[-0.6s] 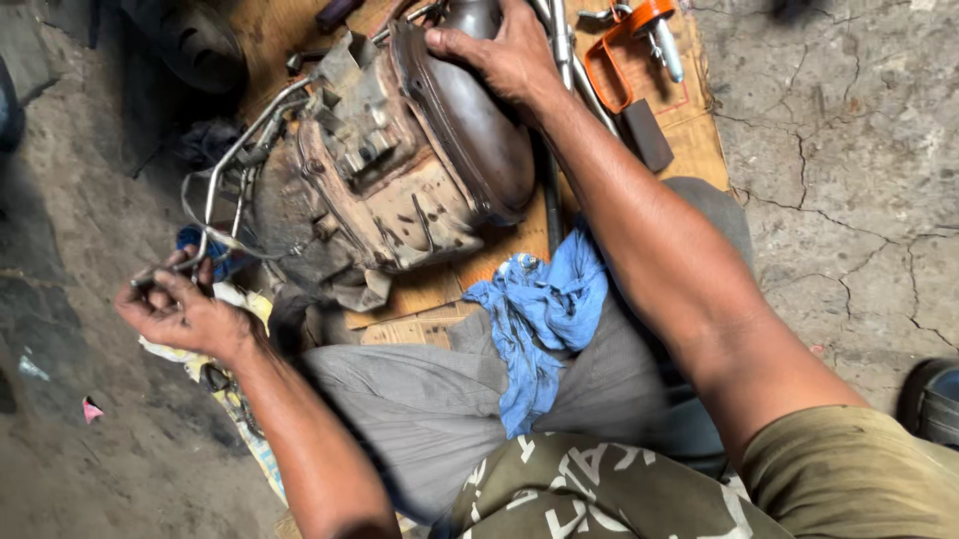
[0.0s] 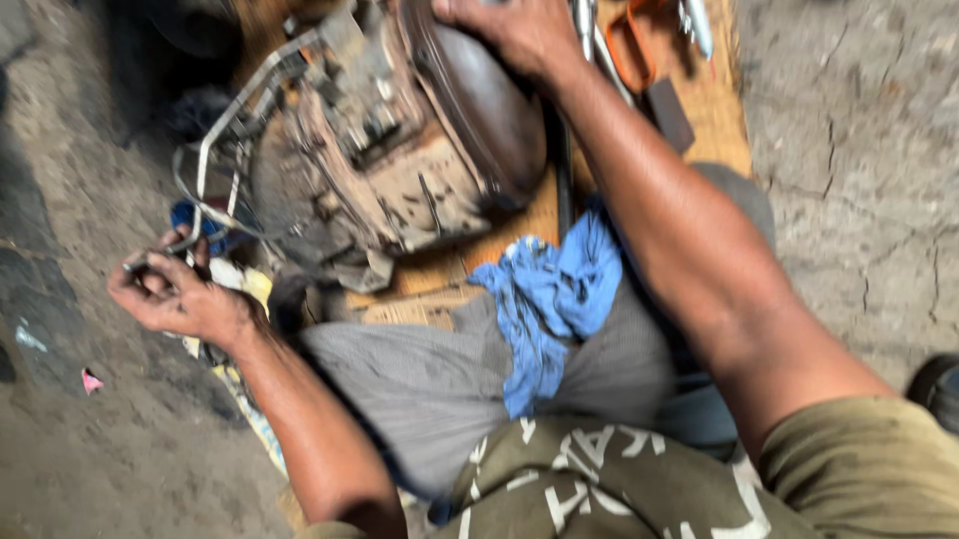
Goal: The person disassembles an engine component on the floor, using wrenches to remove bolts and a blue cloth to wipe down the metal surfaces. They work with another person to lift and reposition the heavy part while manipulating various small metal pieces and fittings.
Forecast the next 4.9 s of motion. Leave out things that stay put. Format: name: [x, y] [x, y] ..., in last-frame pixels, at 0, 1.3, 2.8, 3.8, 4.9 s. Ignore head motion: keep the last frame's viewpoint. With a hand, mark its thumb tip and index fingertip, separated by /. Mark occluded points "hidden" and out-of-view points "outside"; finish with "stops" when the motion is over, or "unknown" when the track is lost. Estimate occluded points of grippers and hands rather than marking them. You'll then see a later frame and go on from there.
rusty metal engine component with pipes: [396, 138] [386, 144] [391, 116] [375, 141] [389, 144]
blue cloth: [545, 304] [545, 304] [556, 298] [546, 282] [558, 276]
left hand: [154, 252]/[138, 259] [202, 256]/[194, 254] [546, 268]/[542, 250] [527, 267]/[521, 255] [527, 271]/[528, 249]
right hand: [444, 12]/outside [443, 1]/outside outside outside outside

